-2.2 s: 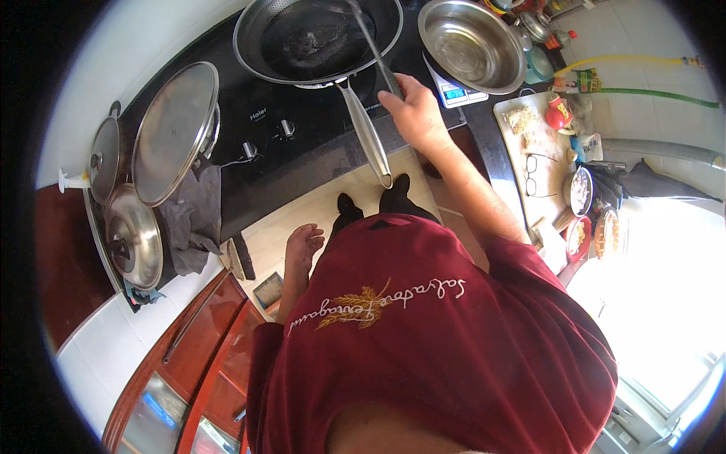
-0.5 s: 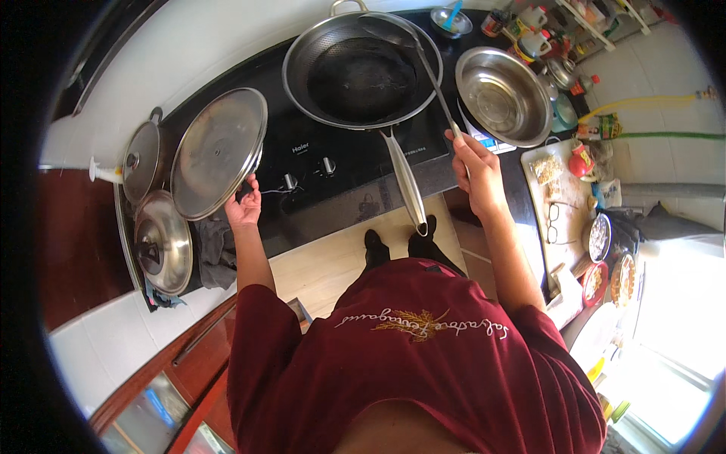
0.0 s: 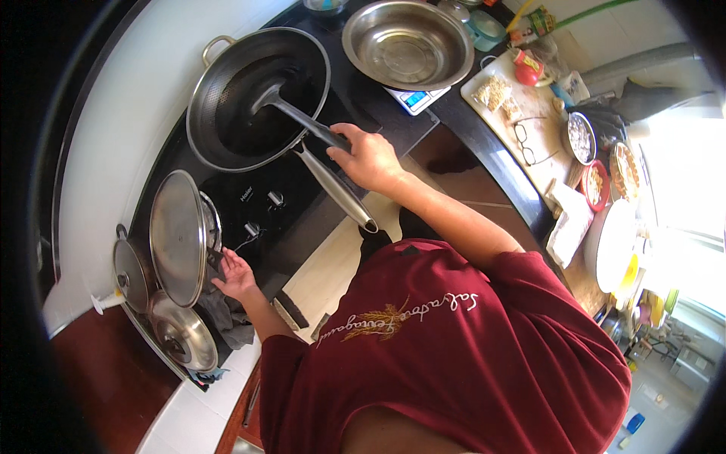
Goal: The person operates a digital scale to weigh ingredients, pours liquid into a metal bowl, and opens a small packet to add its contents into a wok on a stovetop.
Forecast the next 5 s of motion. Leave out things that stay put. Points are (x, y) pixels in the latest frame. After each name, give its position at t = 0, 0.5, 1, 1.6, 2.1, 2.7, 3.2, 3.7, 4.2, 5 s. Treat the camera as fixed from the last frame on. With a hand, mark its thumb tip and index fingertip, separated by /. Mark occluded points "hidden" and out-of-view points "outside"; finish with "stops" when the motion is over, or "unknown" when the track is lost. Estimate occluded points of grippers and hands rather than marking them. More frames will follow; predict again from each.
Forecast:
metal spatula: (297, 115) (451, 53) (633, 163) stops
clear packet of yellow flakes: (492, 93) (492, 93) (492, 93) (492, 93) (495, 46) (600, 181) (592, 197) (605, 200) (607, 204) (596, 193)
white printed food pouch: (569, 230) (569, 230) (569, 230) (569, 230) (569, 230) (569, 230) (569, 230) (569, 230) (569, 230) (571, 191)
left hand: (211, 278)/(221, 252) (287, 223)/(307, 220) (386, 200)/(394, 203) (468, 82)/(450, 56) (472, 58)/(467, 31) (561, 180)/(580, 158) (574, 208)/(567, 186) (580, 182)/(577, 177) (579, 182)/(578, 180) (569, 158)/(568, 157)
right hand: (333, 153)/(338, 132) (338, 135)/(342, 128) (460, 182)/(458, 182) (496, 171)/(492, 174) (521, 171)/(515, 173) (593, 184)/(583, 171) (598, 193)/(585, 183) (591, 184)/(581, 187) (591, 185)/(584, 187) (596, 214)/(589, 207)

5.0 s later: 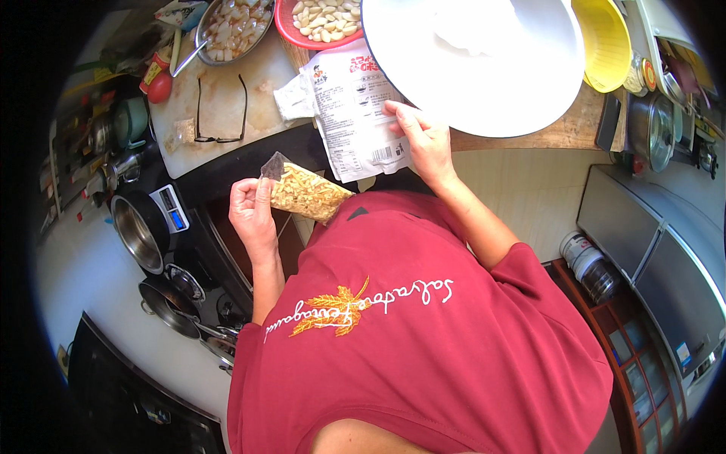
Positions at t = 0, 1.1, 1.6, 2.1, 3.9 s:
clear packet of yellow flakes: (304, 191) (313, 189) (323, 181) stops
white printed food pouch: (358, 111) (361, 109) (361, 108) (356, 111) (354, 125)
left hand: (264, 182)/(261, 183) (272, 176)/(270, 173) (283, 167)/(282, 164) stops
right hand: (401, 112)/(390, 107) (401, 127)/(411, 106) (395, 134)/(401, 115) (396, 129)/(404, 111) (376, 130)/(375, 104)

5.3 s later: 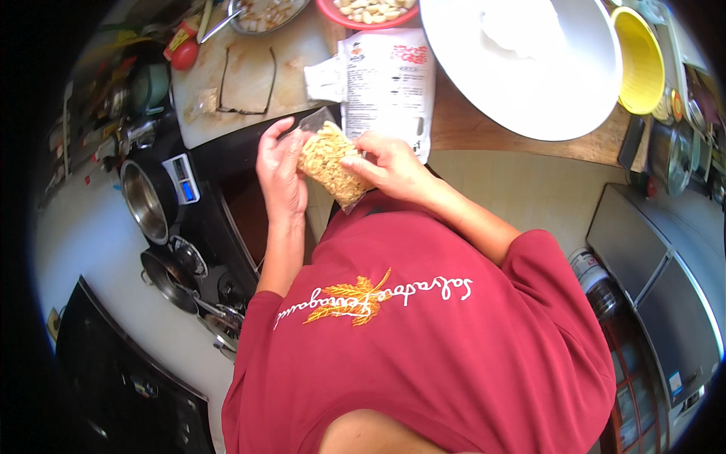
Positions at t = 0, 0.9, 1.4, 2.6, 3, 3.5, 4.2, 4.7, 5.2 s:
clear packet of yellow flakes: (334, 162) (344, 201) (349, 175) (360, 174) (360, 168) (361, 155) (361, 152) (331, 125) (332, 115)
left hand: (297, 134)/(294, 122) (335, 170)/(347, 169) (334, 154)/(338, 153) (345, 158)/(343, 157) (347, 151)/(345, 150) (349, 139)/(347, 137) (347, 140)/(343, 138) (315, 111)/(313, 110) (313, 93)/(310, 91)
right hand: (348, 165)/(352, 155) (359, 162)/(358, 167) (355, 148)/(358, 148) (364, 152)/(369, 149) (367, 146)/(370, 143) (369, 133)/(373, 132) (392, 131)/(391, 114) (445, 123)/(458, 98) (445, 124)/(457, 99)

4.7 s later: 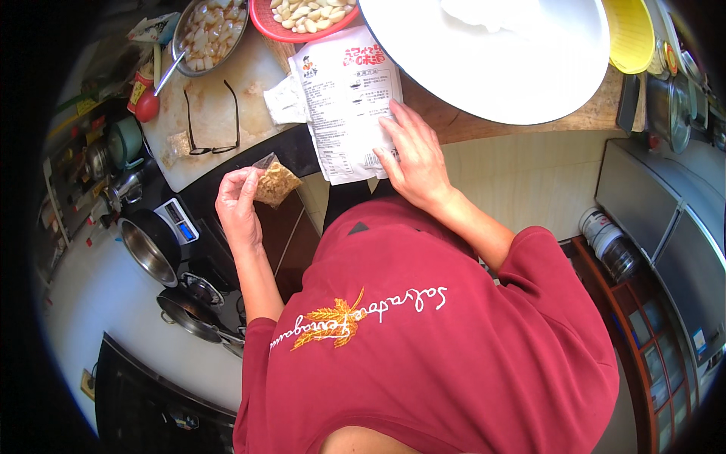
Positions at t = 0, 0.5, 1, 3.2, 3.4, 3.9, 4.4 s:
clear packet of yellow flakes: (273, 182) (272, 172) (290, 196) (317, 186) (285, 209) hidden hidden
small clear sachet of yellowish paste: hidden hidden hidden (203, 198) (236, 204) (273, 221) (291, 260)
left hand: (253, 176)/(252, 175) (248, 159)/(245, 158) (259, 171)/(256, 170) (207, 201)/(204, 191) (238, 211)/(236, 193) (250, 231)/(266, 207) (271, 273)/(280, 254)
right hand: (381, 152)/(388, 121) (381, 152)/(387, 124) (345, 162)/(337, 151) (348, 168)/(347, 159) (262, 185)/(261, 171) (267, 189)/(273, 195) (284, 232)/(288, 234)

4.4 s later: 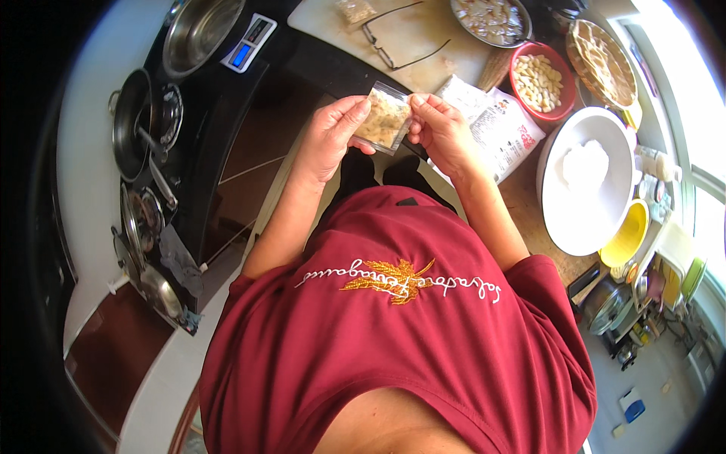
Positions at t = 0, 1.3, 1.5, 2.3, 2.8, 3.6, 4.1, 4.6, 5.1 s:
small clear sachet of yellowish paste: (385, 118) (186, 240) (173, 234) (153, 181) (153, 183) (154, 165) (163, 158) stops
left hand: (364, 103)/(381, 104) (181, 234)/(177, 237) (166, 228)/(163, 231) (140, 190)/(140, 190) (145, 187)/(146, 187) (145, 172)/(148, 172) (159, 159)/(163, 159) (157, 155)/(155, 152) (163, 161)/(162, 160)
right hand: (418, 98)/(408, 103) (183, 228)/(183, 228) (168, 221)/(167, 220) (141, 148)/(145, 147) (153, 130)/(158, 130) (165, 148)/(161, 148) (161, 153)/(158, 151) stops

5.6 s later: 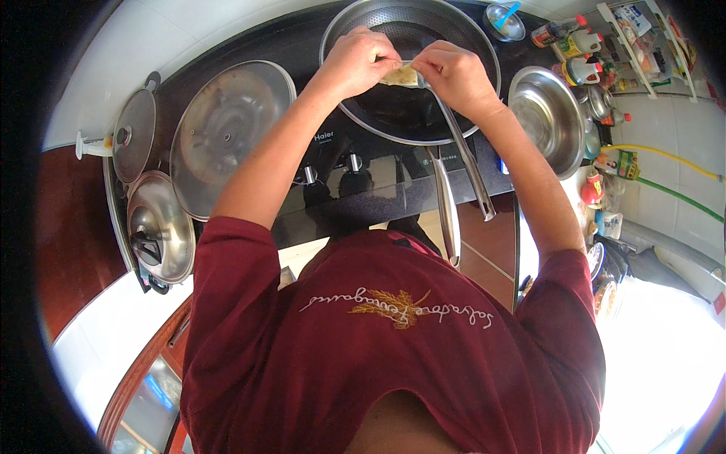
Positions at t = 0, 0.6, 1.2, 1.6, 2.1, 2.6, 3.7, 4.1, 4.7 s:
left hand: (394, 62)/(394, 59) (402, 74)/(398, 66) (396, 86)/(388, 80) (407, 78)/(400, 73) (406, 89)/(396, 82) (402, 79)/(396, 78) (391, 80)/(389, 76) (400, 86)/(399, 78) (397, 89)/(390, 82)
right hand: (419, 64)/(422, 62) (414, 67)/(414, 64) (415, 69)/(417, 68) (413, 71)/(418, 71) (413, 74)/(417, 75) (418, 81)/(423, 77) (420, 81)/(426, 81) (421, 83)/(426, 82) (427, 86)/(432, 87)

